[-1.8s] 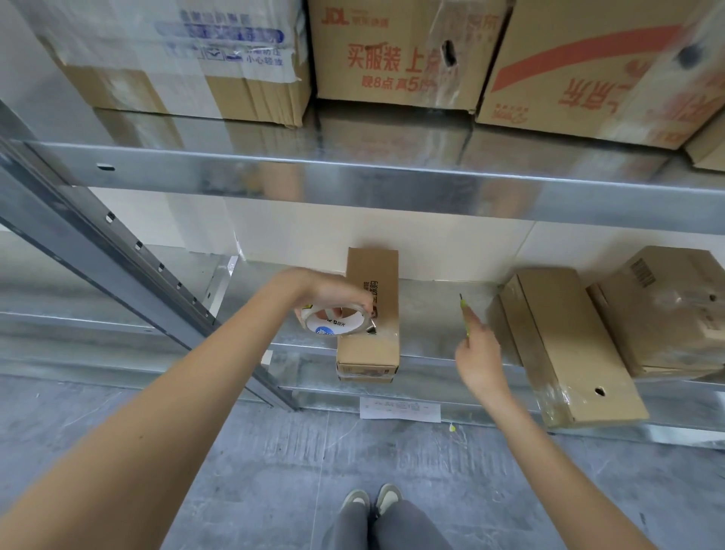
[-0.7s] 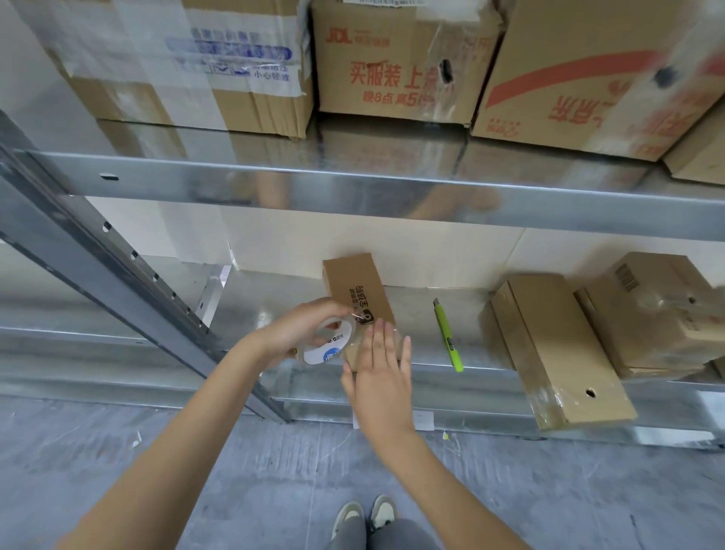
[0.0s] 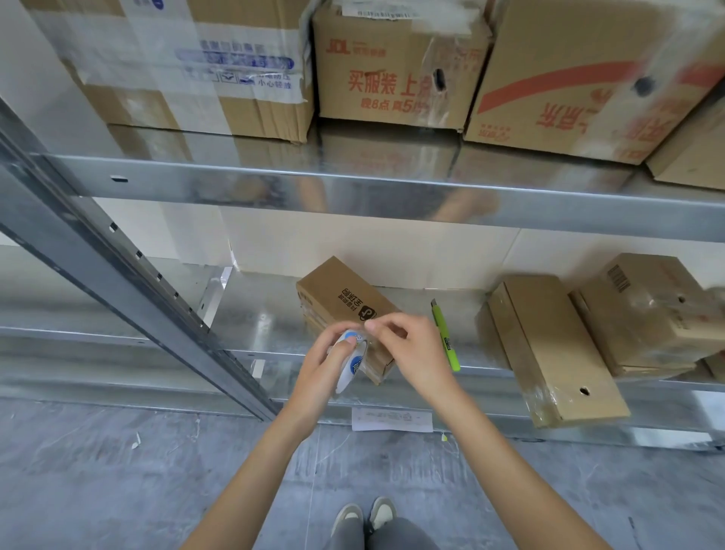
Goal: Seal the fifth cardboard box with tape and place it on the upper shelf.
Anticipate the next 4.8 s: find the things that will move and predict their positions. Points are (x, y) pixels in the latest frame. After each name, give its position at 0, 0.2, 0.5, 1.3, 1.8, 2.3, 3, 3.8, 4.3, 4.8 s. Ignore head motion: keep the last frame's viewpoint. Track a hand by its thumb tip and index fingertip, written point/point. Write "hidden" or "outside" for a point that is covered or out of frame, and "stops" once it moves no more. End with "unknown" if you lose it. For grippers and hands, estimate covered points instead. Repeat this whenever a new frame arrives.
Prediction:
roll of clear tape: (350, 359) (349, 363) (348, 364) (337, 348) (313, 337) (257, 317) stops
long cardboard box with black logo: (348, 311) (348, 311) (348, 311) (348, 311) (348, 311) (352, 307) (362, 309) (358, 311) (358, 324) (365, 321)
left hand: (353, 337)/(367, 326) (356, 340)/(368, 332) (358, 348)/(368, 334) (359, 358)/(346, 365) (332, 354)/(324, 354) (271, 339)/(263, 329) (353, 320)/(341, 295) (316, 301)/(298, 286) (325, 306)/(295, 288) (327, 305)/(297, 288)
right hand: (368, 324)/(364, 330) (362, 335)/(362, 335) (376, 327)/(367, 340) (355, 338)/(354, 342) (340, 339)/(354, 335) (381, 344)/(400, 293) (363, 352)/(392, 283) (401, 320)/(414, 298) (387, 296)/(405, 274) (372, 378)/(391, 335)

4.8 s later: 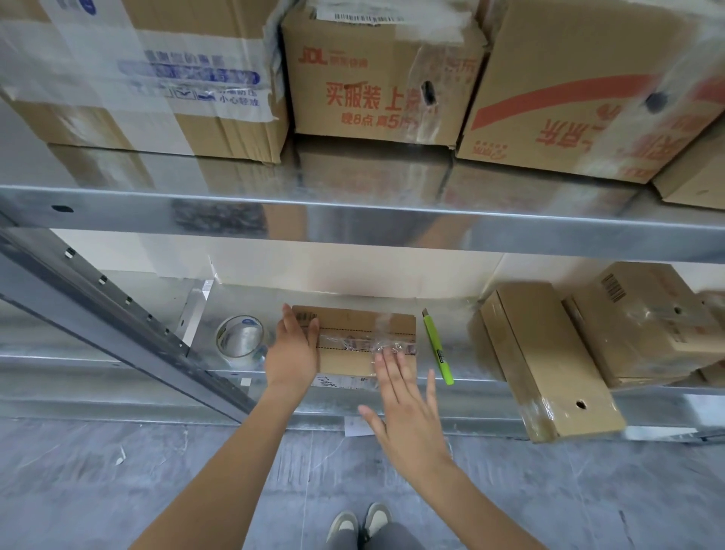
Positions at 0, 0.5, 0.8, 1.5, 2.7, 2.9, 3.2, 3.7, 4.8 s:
long cardboard box with black logo: (353, 345) (361, 345) (352, 335) (360, 336) (357, 350) (357, 349) (360, 375) (423, 466) hidden
left hand: (313, 321)/(281, 303) (307, 303)/(290, 309) (311, 314)/(315, 326) (315, 308)/(310, 312) (311, 319)/(312, 331) (309, 320)/(302, 329) (296, 360)/(315, 367) (328, 457)/(346, 458) unknown
right hand: (362, 401)/(381, 352) (400, 318)/(418, 303) (389, 304)/(411, 283) (400, 355)/(411, 313) (400, 346)/(424, 317) (403, 352)/(412, 335) (414, 372)/(430, 353) (524, 480)/(528, 429) unknown

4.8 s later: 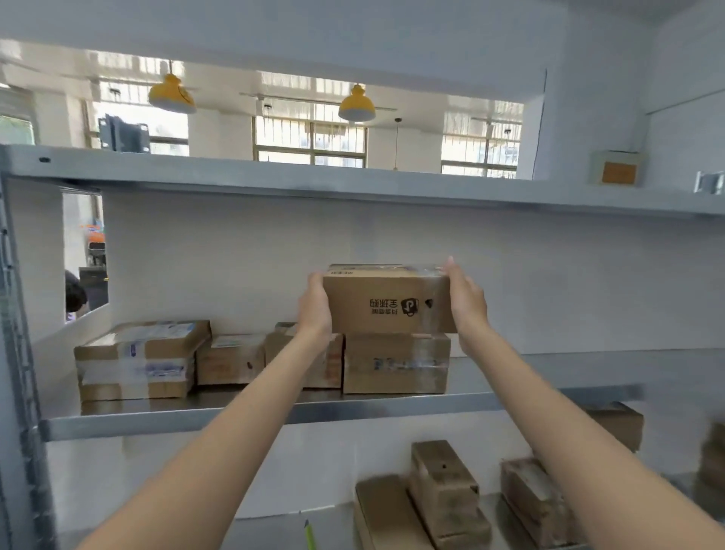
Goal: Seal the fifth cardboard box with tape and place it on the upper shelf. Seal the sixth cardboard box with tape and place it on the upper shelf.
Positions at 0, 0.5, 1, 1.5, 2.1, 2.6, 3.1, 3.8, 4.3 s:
small cardboard box with red print and barcode: (444, 484) (444, 484) (444, 484) (444, 484) (444, 484) (444, 484) (444, 481) (369, 472) (233, 536)
left hand: (315, 272)/(341, 282) (346, 279)/(341, 294) (342, 280)/(338, 287) (341, 283)/(340, 288) (355, 378)/(364, 368) (406, 420)/(392, 420) (420, 437)/(411, 433) (326, 459)/(342, 463) (196, 532)/(201, 526)
right hand: (451, 258)/(439, 274) (442, 284)/(429, 290) (442, 283)/(433, 287) (443, 283)/(433, 285) (485, 350)/(489, 345) (468, 479)/(494, 498) (464, 491)/(480, 502) (403, 457)/(404, 458) (265, 508)/(271, 507)

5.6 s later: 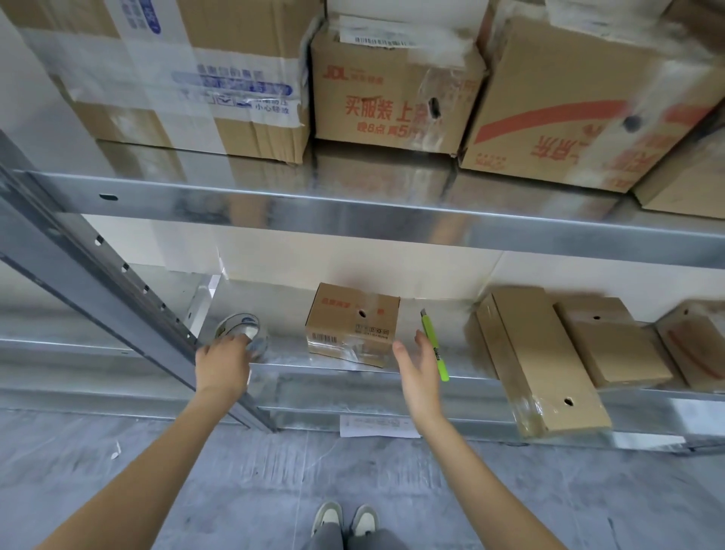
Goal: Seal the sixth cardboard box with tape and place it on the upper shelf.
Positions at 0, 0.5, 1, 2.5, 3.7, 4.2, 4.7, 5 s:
roll of clear tape: (240, 335) (328, 380) (340, 387) (342, 394) (350, 386) (344, 383) (342, 383) (325, 378)
left hand: (234, 351)/(242, 349) (328, 397)/(332, 391) (349, 393)/(351, 381) (349, 387)/(344, 411) (367, 340)/(368, 347) (361, 339)/(364, 341) (359, 341)/(361, 348) (348, 340)/(350, 346)
right hand: (397, 341)/(417, 328) (321, 381)/(322, 358) (349, 364)/(346, 368) (385, 313)/(383, 321) (378, 268)/(378, 276) (375, 278)/(374, 286) (376, 305)/(372, 306) (384, 313)/(377, 309)

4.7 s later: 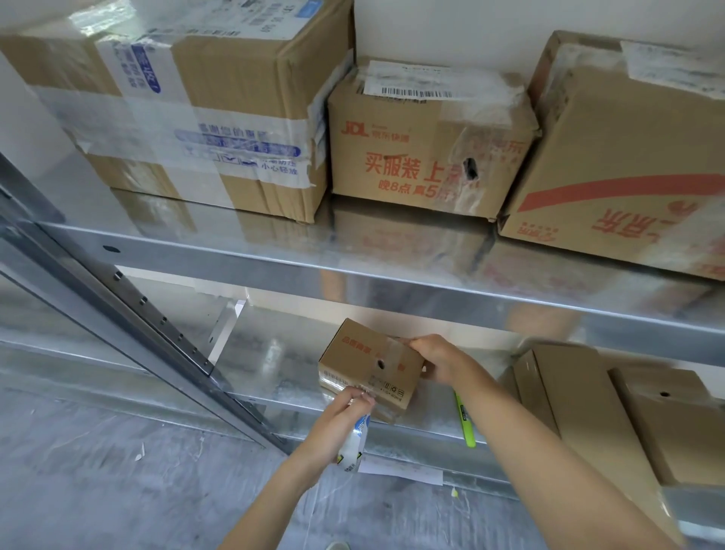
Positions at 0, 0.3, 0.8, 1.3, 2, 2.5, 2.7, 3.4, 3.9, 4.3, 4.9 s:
roll of clear tape: (352, 440) (335, 431) (328, 425) (326, 426) (366, 368) (370, 374) (338, 381) (292, 400) (293, 403) (294, 402) (322, 376)
small cardboard box with red print and barcode: (372, 367) (371, 365) (362, 362) (363, 362) (353, 391) (350, 382) (349, 390) (348, 386) (343, 383) (350, 381) (339, 387)
left hand: (374, 397)/(376, 404) (362, 394)/(365, 399) (359, 393)/(362, 398) (362, 394)/(361, 399) (348, 379)/(353, 363) (340, 396)/(355, 363) (307, 398)/(321, 370) (314, 405)/(314, 401) (320, 406)/(323, 405) (322, 402)/(326, 406) (323, 380)/(335, 382)
right hand: (399, 351)/(394, 352) (408, 359)/(400, 355) (367, 407)/(385, 340) (368, 417)/(366, 353) (364, 407)/(373, 393) (358, 405)/(374, 374) (356, 403)/(390, 364) (356, 400)/(393, 360) (356, 397)/(365, 361) (318, 430)/(334, 377) (354, 398)/(350, 367)

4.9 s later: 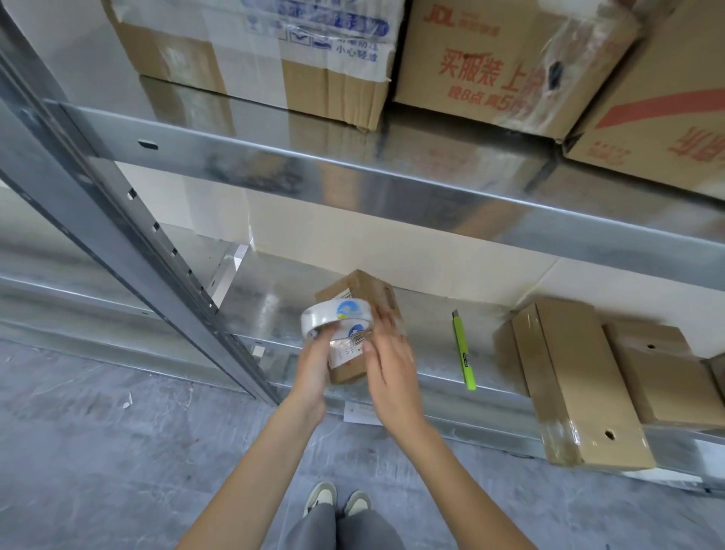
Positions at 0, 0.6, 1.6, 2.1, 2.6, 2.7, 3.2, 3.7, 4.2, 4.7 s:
roll of clear tape: (336, 319) (399, 311) (338, 316) (310, 330) (315, 337) (317, 336) (393, 316) (395, 316) (368, 304) (354, 297)
small cardboard box with red print and barcode: (359, 325) (378, 321) (370, 328) (366, 323) (373, 317) (374, 318) (387, 324) (387, 316) (380, 315) (378, 317)
left hand: (339, 321)/(348, 326) (379, 311)/(354, 295) (332, 323)/(339, 317) (303, 336)/(309, 335) (324, 342)/(327, 344) (335, 342)/(342, 349) (369, 323)/(360, 342) (382, 323)/(361, 307) (334, 299)/(339, 265) (323, 293)/(330, 285)
right hand: (370, 339)/(366, 310) (390, 341)/(394, 325) (385, 339)/(397, 309) (369, 333)/(395, 303) (347, 345)/(346, 307) (350, 342)/(350, 301) (376, 335)/(402, 310) (376, 343)/(406, 309) (363, 342)/(415, 302) (352, 348)/(404, 303)

